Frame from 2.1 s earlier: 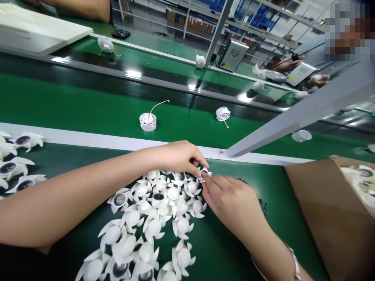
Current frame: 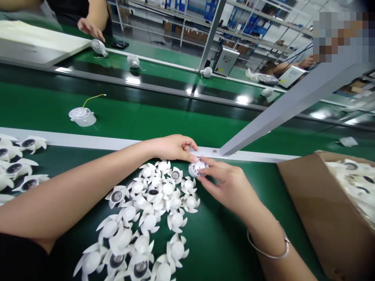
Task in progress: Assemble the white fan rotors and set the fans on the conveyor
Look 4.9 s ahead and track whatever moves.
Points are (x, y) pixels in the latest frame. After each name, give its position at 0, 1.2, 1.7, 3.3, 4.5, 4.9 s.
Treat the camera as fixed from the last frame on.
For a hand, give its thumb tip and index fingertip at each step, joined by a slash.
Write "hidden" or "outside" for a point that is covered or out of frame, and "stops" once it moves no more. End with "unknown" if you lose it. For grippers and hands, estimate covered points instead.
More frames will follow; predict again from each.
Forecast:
white round fan housing with wire: (197, 168) (64, 120) stops
white round fan housing with wire: (269, 129) (269, 129) (269, 129) (223, 151) (165, 126) (165, 126)
white fan rotor: (175, 175) (192, 167) (193, 172) (192, 171) hidden hidden
left hand: (198, 161)/(196, 153) (192, 170)/(192, 161) (191, 176)/(193, 174) (197, 162)/(199, 155) (193, 180)/(190, 172) (191, 196)/(201, 196)
right hand: (204, 177)/(197, 174) (226, 196)/(226, 200) (199, 174)/(197, 176) (227, 155)/(229, 140) (216, 165)/(214, 150) (232, 201)/(232, 211)

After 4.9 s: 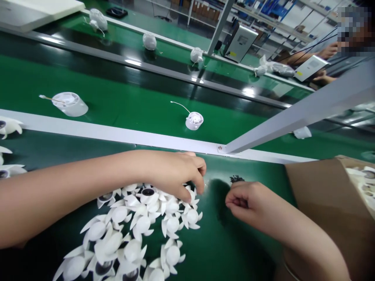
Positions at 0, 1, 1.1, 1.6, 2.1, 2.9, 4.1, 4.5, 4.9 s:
white fan rotor: (190, 194) (192, 177) (193, 176) (195, 167) (197, 167) (196, 171) stops
left hand: (191, 199)/(202, 198) (191, 165)/(201, 174) (190, 173)/(198, 180) (192, 174)/(203, 172) (191, 175)/(201, 167) (191, 179)/(195, 173) (192, 181)/(201, 171) stops
right hand: (235, 204)/(235, 215) (234, 203)/(233, 213) (235, 203)/(234, 213) (232, 206)/(232, 216) (224, 198)/(224, 204) (202, 173)/(199, 175) (222, 170)/(212, 166) (218, 169)/(210, 166) (225, 161)/(218, 157)

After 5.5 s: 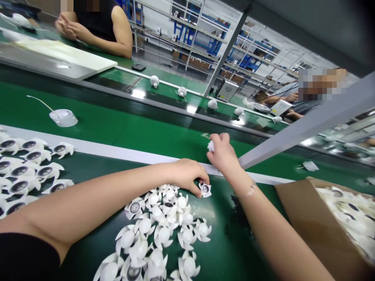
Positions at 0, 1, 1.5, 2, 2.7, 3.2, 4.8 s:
white round fan housing with wire: (212, 146) (212, 185) (111, 132) stops
white fan rotor: hidden (180, 182) (180, 182) (188, 177) (202, 188) (198, 194) (205, 195)
left hand: (201, 198)/(208, 187) (210, 185)/(207, 177) (190, 187)/(193, 175) (189, 185)/(188, 182) (199, 198)/(206, 199) (197, 199)/(208, 193) (201, 201)/(208, 194)
right hand: (213, 151)/(211, 141) (209, 194)/(208, 192) (225, 187)/(224, 173) unknown

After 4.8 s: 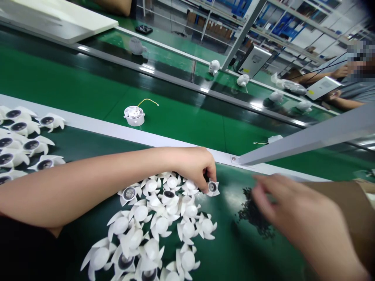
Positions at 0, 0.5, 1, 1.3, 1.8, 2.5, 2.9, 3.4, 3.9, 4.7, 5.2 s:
white round fan housing with wire: (275, 139) (267, 140) (298, 195) (233, 186) (223, 186) (90, 68) stops
white fan rotor: (190, 187) (190, 187) (190, 187) (190, 187) (190, 187) (206, 187) (218, 179) (223, 200) (220, 206) (221, 192) (223, 188)
left hand: (207, 192)/(216, 186) (208, 194)/(216, 184) (213, 189)/(220, 175) (223, 176)/(221, 172) (216, 183)/(215, 173) (196, 186)/(207, 184) (205, 175)/(201, 182) (213, 198)/(221, 192) (212, 195)/(218, 206) (217, 184)/(218, 188) (217, 196)/(227, 184)
right hand: (260, 183)/(259, 183) (267, 139)/(270, 137) (259, 200)/(263, 193) (222, 197)/(220, 189) (220, 195)/(214, 188) (246, 203)/(242, 209) (243, 215)/(244, 226) (240, 202)/(239, 206) (239, 197)/(239, 201) (239, 194)/(238, 198) (228, 192)/(226, 196)

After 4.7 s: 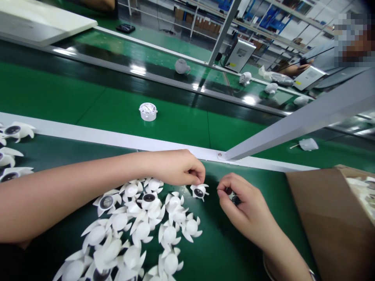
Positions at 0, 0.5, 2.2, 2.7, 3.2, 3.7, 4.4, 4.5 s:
white round fan housing with wire: (308, 144) (308, 144) (309, 149) (207, 188) (204, 187) (197, 127) stops
left hand: (199, 183)/(201, 187) (200, 195)/(210, 182) (197, 191)/(206, 183) (211, 183)/(210, 167) (206, 186)/(203, 175) (207, 157)/(197, 147) (205, 164)/(199, 155) (205, 164)/(199, 156)
right hand: (222, 192)/(221, 195) (211, 190)/(209, 194) (286, 146)/(298, 137) (214, 201)/(207, 192) (210, 196)/(204, 190) (240, 177)/(262, 154) (218, 192)/(212, 186) (217, 191)/(210, 186)

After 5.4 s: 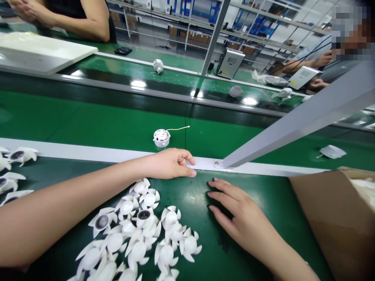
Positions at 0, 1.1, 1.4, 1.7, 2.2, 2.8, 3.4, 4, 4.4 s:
left hand: (199, 175)/(194, 167) (199, 175)/(194, 167) (199, 175)/(194, 167) (198, 175)/(194, 167) (199, 175)/(194, 167) (199, 176)/(194, 167) (199, 175)/(194, 167) (198, 176)/(194, 167) (175, 182)/(173, 174)

